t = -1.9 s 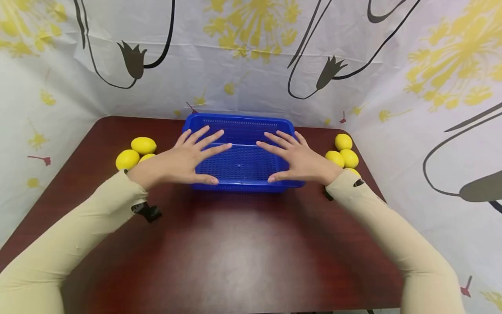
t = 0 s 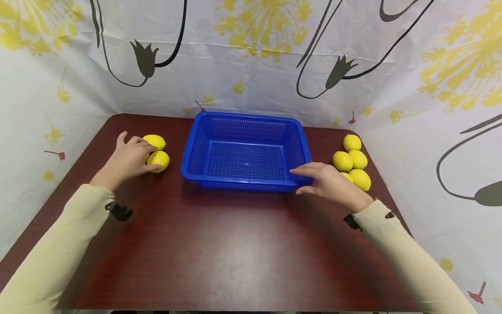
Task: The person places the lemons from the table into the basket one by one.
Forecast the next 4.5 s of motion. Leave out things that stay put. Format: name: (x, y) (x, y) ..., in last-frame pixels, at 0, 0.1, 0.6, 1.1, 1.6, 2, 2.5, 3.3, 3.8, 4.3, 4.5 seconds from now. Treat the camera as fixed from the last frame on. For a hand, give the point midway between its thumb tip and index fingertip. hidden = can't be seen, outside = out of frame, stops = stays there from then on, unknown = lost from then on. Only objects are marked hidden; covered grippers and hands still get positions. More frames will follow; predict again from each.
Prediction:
yellow lemon: (158, 161) (158, 161) (160, 160) (160, 160) (161, 160) (161, 160) (161, 160) (166, 146) (177, 131) (208, 116) (224, 114)
left hand: (163, 159) (164, 160) (167, 162) (166, 161) (167, 160) (167, 160) (167, 159) (172, 144) (184, 129) (215, 116) (231, 114)

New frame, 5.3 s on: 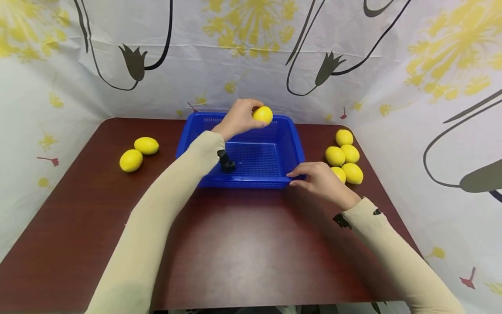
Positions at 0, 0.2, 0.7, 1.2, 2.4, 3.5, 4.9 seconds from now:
yellow lemon: (263, 116) (269, 120) (274, 128) (272, 133) (273, 141) (270, 143) (267, 142)
left hand: (271, 116) (276, 120) (282, 127) (280, 133) (280, 141) (280, 136) (228, 110)

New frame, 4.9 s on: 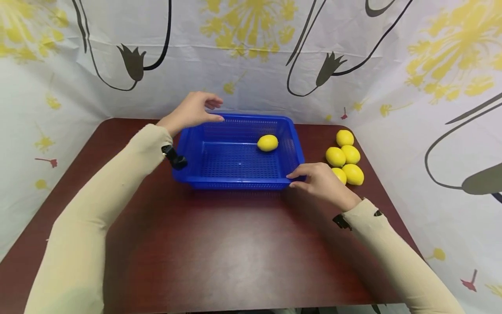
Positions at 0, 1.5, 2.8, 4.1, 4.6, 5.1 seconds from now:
yellow lemon: hidden (129, 161) (129, 159) (154, 125) (176, 115) (196, 111)
left hand: (228, 111) (139, 152) (136, 156) (162, 122) (185, 112) (206, 109)

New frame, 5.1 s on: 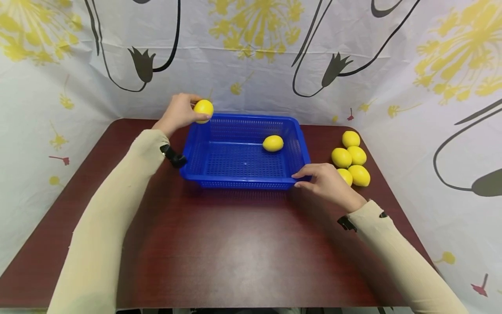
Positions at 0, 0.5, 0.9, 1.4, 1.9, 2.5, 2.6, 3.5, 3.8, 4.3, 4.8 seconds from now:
yellow lemon: (203, 111) (222, 111) (233, 112) (245, 115) (249, 117) (252, 119) (253, 120) (259, 131) (260, 134) stops
left hand: (212, 109) (230, 109) (243, 110) (254, 114) (258, 116) (260, 118) (261, 119) (268, 130) (269, 133) stops

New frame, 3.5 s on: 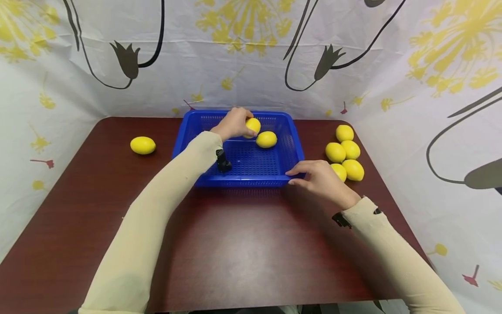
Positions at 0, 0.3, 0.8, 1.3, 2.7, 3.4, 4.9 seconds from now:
yellow lemon: (252, 127) (252, 131) (252, 133) (253, 133) (255, 140) stops
left hand: (260, 127) (261, 130) (261, 132) (262, 133) (264, 140) (264, 140) (260, 124)

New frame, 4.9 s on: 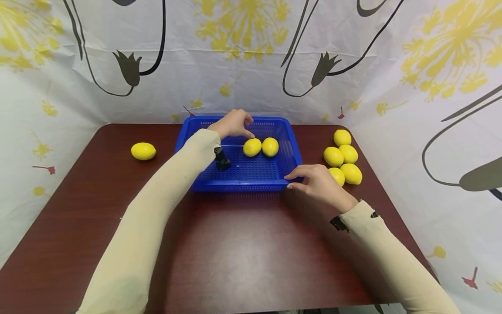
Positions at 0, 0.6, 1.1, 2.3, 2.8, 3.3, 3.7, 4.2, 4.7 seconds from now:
left hand: (258, 129) (242, 128) (224, 123) (178, 122) (169, 128) (159, 133) (153, 137) (153, 144) (155, 148)

